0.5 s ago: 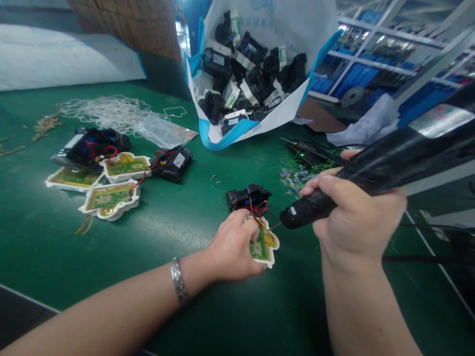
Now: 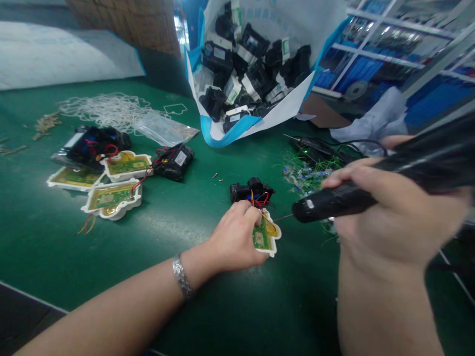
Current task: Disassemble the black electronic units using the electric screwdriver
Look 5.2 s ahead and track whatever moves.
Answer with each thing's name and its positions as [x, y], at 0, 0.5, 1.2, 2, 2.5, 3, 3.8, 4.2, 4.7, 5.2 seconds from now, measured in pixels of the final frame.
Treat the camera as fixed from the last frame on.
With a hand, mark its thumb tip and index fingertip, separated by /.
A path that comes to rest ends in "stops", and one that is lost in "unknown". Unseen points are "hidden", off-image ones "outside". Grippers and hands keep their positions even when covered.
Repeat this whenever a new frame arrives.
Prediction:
black electric screwdriver: [397, 173] [315, 212] [328, 232] stops
black unit housing with wires: [251, 192] [251, 192] [251, 192] [251, 192] [251, 192] [234, 178] [162, 174] [161, 177] stops
white cover with circuit board: [265, 234] [249, 198] [232, 209] [232, 208] [232, 208] [232, 208] [160, 220] stops
left hand: [268, 250]/[258, 227] [248, 204]/[246, 197] [226, 222]/[235, 195] outside [218, 174]/[211, 156] [230, 181]/[222, 172] [184, 150]/[194, 129] [243, 96]/[242, 93] [258, 118]/[254, 111] [245, 81]/[233, 71]
right hand: [346, 168]/[376, 149] [308, 219]/[317, 205] [273, 227]/[274, 234] unknown

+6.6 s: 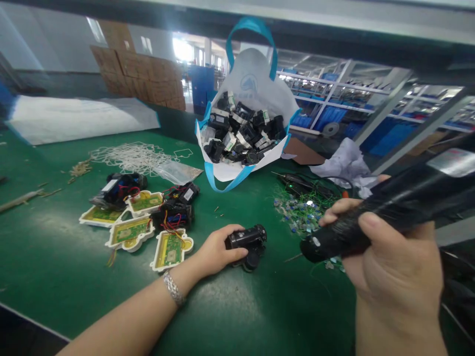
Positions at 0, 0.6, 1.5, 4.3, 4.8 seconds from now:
black electric screwdriver: [393, 203] [330, 198] [317, 244] hidden hidden
left hand: [245, 251]/[245, 232] [246, 249]/[247, 232] [249, 246]/[255, 232] [265, 281]/[262, 265] [264, 280]/[262, 257]
right hand: [358, 208]/[375, 187] [287, 206]/[304, 192] [297, 229]/[316, 200] unknown

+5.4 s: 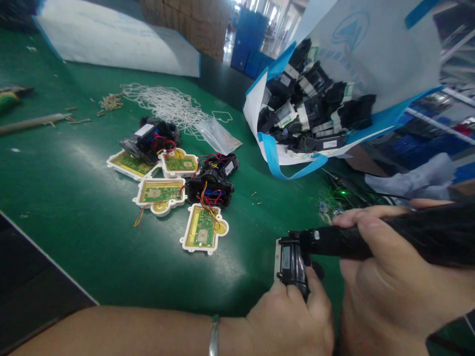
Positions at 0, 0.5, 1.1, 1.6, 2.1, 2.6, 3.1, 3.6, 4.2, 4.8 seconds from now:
black electric screwdriver: [408, 237] outside [370, 264] [409, 323] [409, 323] [384, 296] [416, 287] outside hidden hidden
black unit housing with wires: [295, 263] [300, 264] [316, 263] [319, 259] [304, 253] [284, 240] [288, 246] [292, 250] [298, 256] [308, 262]
white cover with circuit board: [278, 260] [281, 260] [308, 269] [332, 277] [320, 282] [298, 265] [301, 276] [306, 280] [313, 286] [309, 293]
left hand: [328, 325]/[320, 286] [327, 329]/[319, 300] [302, 276]/[302, 243] [318, 267]/[300, 243] [308, 249]/[300, 241] [274, 229]/[281, 231] [277, 232]/[284, 234] unknown
right hand: [361, 209]/[414, 206] [394, 220]/[465, 220] [356, 268]/[367, 260] [320, 281]/[331, 239] [317, 297]/[323, 249] [351, 268]/[357, 254] [388, 272]/[414, 262] unknown

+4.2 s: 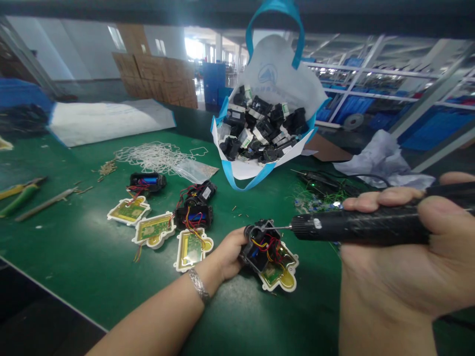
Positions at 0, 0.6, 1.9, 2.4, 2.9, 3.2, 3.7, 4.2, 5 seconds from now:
black electric screwdriver: [393, 223] [403, 212] hidden [375, 289] stops
black unit housing with wires: [260, 246] [265, 248] [239, 223] [241, 217] [256, 225] [257, 223] [263, 219] stops
white cover with circuit board: [280, 268] [275, 273] [253, 247] [253, 240] [264, 255] [266, 255] [270, 253] [266, 253] [259, 239]
thin white rubber gasket: hidden hidden hidden hidden hidden [283, 242] [285, 247] [285, 253] [268, 258]
left hand: [261, 237]/[263, 235] [269, 243]/[262, 232] [237, 210]/[240, 214] [242, 216]/[235, 208] [257, 228]/[250, 220] [251, 228]/[246, 215] [271, 246]/[272, 250] [264, 260]/[249, 269] [259, 255]/[244, 251]
right hand: [418, 211]/[459, 177] [403, 188]/[409, 177] unknown

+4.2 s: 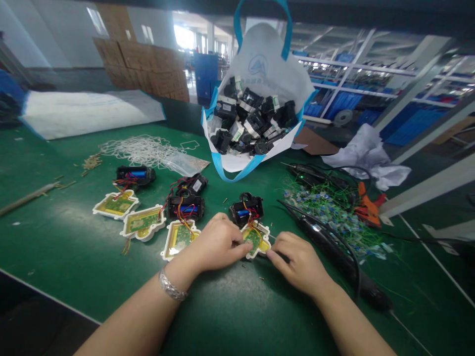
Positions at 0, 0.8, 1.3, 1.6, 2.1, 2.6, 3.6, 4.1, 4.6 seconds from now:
black electric screwdriver: [344, 263] [344, 263] [344, 263] [344, 263] [344, 263] [344, 263] [343, 258] [342, 252] [434, 196]
white cover with circuit board: [255, 239] [249, 228] [252, 229] [254, 218] [272, 221] [272, 218] [272, 218] [276, 227] [263, 247]
thin white rubber gasket: [272, 238] [258, 245] [254, 240] [252, 236] [263, 242] [258, 243] [176, 158] hidden hidden
left hand: [252, 245]/[238, 255] [248, 242]/[235, 239] [247, 226]/[233, 236] [241, 210]/[234, 229] [262, 253]/[255, 260] [252, 240]/[244, 246] [188, 161]/[183, 148] [266, 229]/[266, 229] [256, 257]/[248, 231]
right hand: [268, 248]/[271, 259] [262, 256]/[257, 241] [269, 242]/[266, 242] [264, 242]/[264, 248] [278, 233]/[278, 242] [272, 243]/[267, 245] [325, 236]/[319, 229] [343, 249]/[328, 239] [380, 215]/[400, 203]

